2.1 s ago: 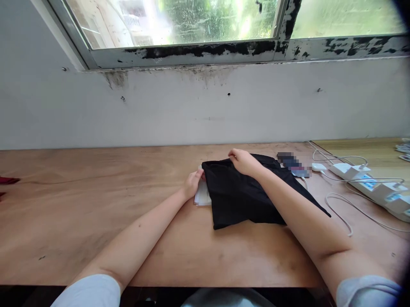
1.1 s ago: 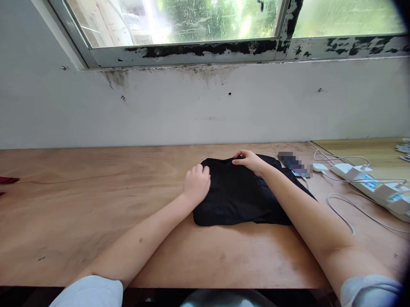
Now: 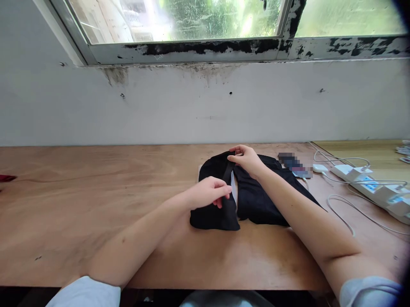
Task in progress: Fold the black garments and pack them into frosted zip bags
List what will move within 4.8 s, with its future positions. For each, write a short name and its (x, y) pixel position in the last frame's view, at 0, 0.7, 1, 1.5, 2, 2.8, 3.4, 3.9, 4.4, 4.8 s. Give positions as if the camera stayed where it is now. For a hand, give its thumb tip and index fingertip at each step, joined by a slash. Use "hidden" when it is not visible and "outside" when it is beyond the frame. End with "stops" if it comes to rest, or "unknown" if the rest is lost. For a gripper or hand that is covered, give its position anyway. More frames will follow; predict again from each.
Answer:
black garment: (215, 203) (215, 195) (215, 194) (223, 184) (224, 185) (223, 192) (222, 190) (210, 198) (216, 203) (214, 198)
left hand: (232, 189)/(226, 200) (227, 195)/(221, 178) (228, 197)/(222, 180) (229, 196)/(221, 179) (227, 199)/(221, 182) (223, 192)/(218, 179) (219, 186)/(210, 169) (191, 167)/(202, 169) (215, 185)/(214, 188) (218, 180)/(211, 185)
right hand: (226, 158)/(227, 151) (222, 170)/(228, 167) (222, 175)/(225, 170) (231, 157)/(233, 159) (228, 165)/(230, 162) (222, 174)/(218, 177) (222, 176)/(225, 173) (218, 211)/(211, 203) unknown

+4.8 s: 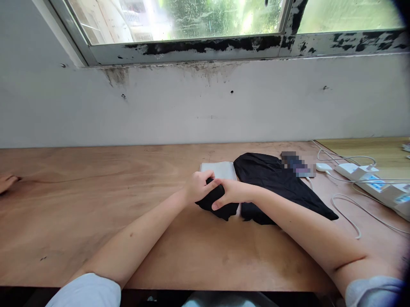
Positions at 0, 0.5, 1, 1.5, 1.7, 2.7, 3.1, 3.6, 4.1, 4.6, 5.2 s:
black garment: (217, 198) (235, 161) (237, 166) (227, 179) (227, 180) (223, 187) (220, 182) (219, 176) (214, 183) (212, 184) (207, 192)
frosted zip bag: (218, 173) (218, 173) (210, 177) (206, 176) (206, 176) (211, 172) (211, 170) (212, 176) (214, 183) (212, 184) (208, 192)
left hand: (221, 180)/(213, 185) (220, 189)/(218, 179) (214, 184)/(215, 183) (216, 186)/(211, 189) (211, 184)/(211, 188) (209, 178)/(212, 180) (212, 179)/(213, 182) (219, 187)/(224, 187) (219, 185)/(217, 169) (219, 188)/(218, 175) (220, 191)/(219, 178)
right hand: (214, 209)/(210, 193) (237, 160)/(234, 158) (237, 164)/(237, 160) (229, 178)/(226, 173) (227, 179)/(224, 174) (214, 178)/(214, 177) (220, 175)/(218, 175) (216, 181)/(215, 174) (216, 181)/(218, 180) (222, 184)/(224, 185) (224, 182)/(224, 183)

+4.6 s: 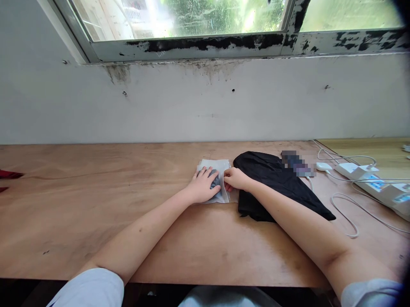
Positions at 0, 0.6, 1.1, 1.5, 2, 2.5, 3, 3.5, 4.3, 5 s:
black garment: (212, 182) (207, 190) (206, 192) (205, 193) (204, 193) (205, 193) (204, 194) (204, 194) (191, 179) (181, 166)
frosted zip bag: (213, 182) (208, 190) (206, 193) (206, 194) (205, 194) (205, 193) (205, 194) (204, 194) (191, 181) (180, 168)
left hand: (219, 186)/(219, 173) (220, 189)/(220, 176) (219, 191)/(219, 177) (219, 192)/(219, 176) (215, 186)/(219, 176) (214, 186)/(217, 176) (214, 186)/(217, 176) (214, 186)/(217, 176) (202, 174)/(197, 166) (191, 165)/(188, 160)
right hand: (222, 182)/(224, 183) (224, 180)/(224, 181) (225, 177)/(220, 169) (224, 177)/(219, 174) (219, 181)/(219, 180) (220, 184)/(216, 180) (218, 199)/(214, 172) (219, 212)/(212, 175) (216, 198)/(216, 174) (215, 198)/(215, 174)

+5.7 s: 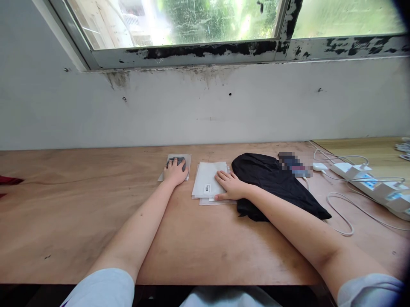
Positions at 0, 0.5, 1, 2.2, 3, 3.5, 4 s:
black garment: (273, 183) (273, 183) (273, 183) (273, 183) (274, 186) (267, 189) (256, 190)
frosted zip bag: (210, 180) (210, 180) (210, 180) (215, 185) stops
left hand: (187, 166)/(184, 161) (186, 167)/(183, 161) (193, 171)/(193, 172) (201, 177)/(198, 180) (203, 180)/(199, 183) (210, 187)/(213, 177) (215, 200)/(224, 184)
right hand: (215, 200)/(214, 176) (215, 201)/(213, 176) (215, 200)/(214, 176) (227, 173)/(226, 171) (236, 175)/(241, 173) (240, 173)/(246, 174) (222, 167)/(229, 168)

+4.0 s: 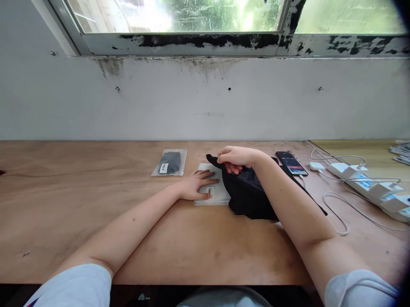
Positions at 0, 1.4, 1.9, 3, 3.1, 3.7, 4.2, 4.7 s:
black garment: (252, 188) (246, 176) (215, 186) (215, 183) (214, 180) (209, 182) (208, 186) (206, 179)
left hand: (210, 198)/(220, 181) (217, 179)/(220, 166) (197, 169)/(196, 155) (248, 216)/(238, 204) (242, 216)/(237, 206) (200, 192)/(203, 196) (211, 172)/(201, 167) (206, 170)/(208, 166)
right hand: (219, 163)/(225, 164) (252, 148)/(260, 145) (227, 157)/(232, 153) (228, 157)/(232, 155) (229, 154)/(233, 153) (225, 144)/(224, 143) (220, 161)/(224, 163) (219, 145)/(219, 144)

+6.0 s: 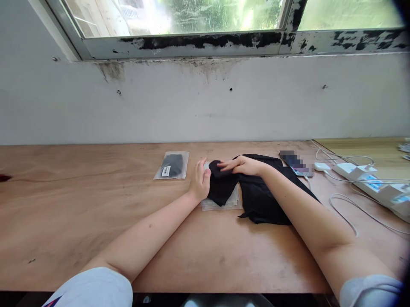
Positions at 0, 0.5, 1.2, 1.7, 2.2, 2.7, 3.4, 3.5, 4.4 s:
black garment: (222, 182) (226, 183) (228, 171) (220, 177) (222, 178) (220, 180) (239, 156) (236, 156) (235, 157)
frosted zip bag: (227, 198) (227, 198) (227, 198) (227, 198) (227, 198) (227, 198) (227, 198) (215, 184) (209, 183)
left hand: (208, 170)/(208, 160) (225, 190)/(223, 174) (223, 184)/(224, 173) (211, 174)/(214, 168) (217, 178)/(210, 167) (211, 169)/(212, 168) (225, 187)/(225, 186) (224, 182)/(218, 187) (230, 187)/(221, 187)
right hand: (234, 173)/(227, 169) (229, 171)/(231, 168) (235, 159)/(235, 158) (213, 192)/(212, 182) (220, 183)/(226, 176) (220, 184)/(213, 173) (238, 157)/(240, 151) (237, 157)/(238, 152) (235, 156)/(236, 153)

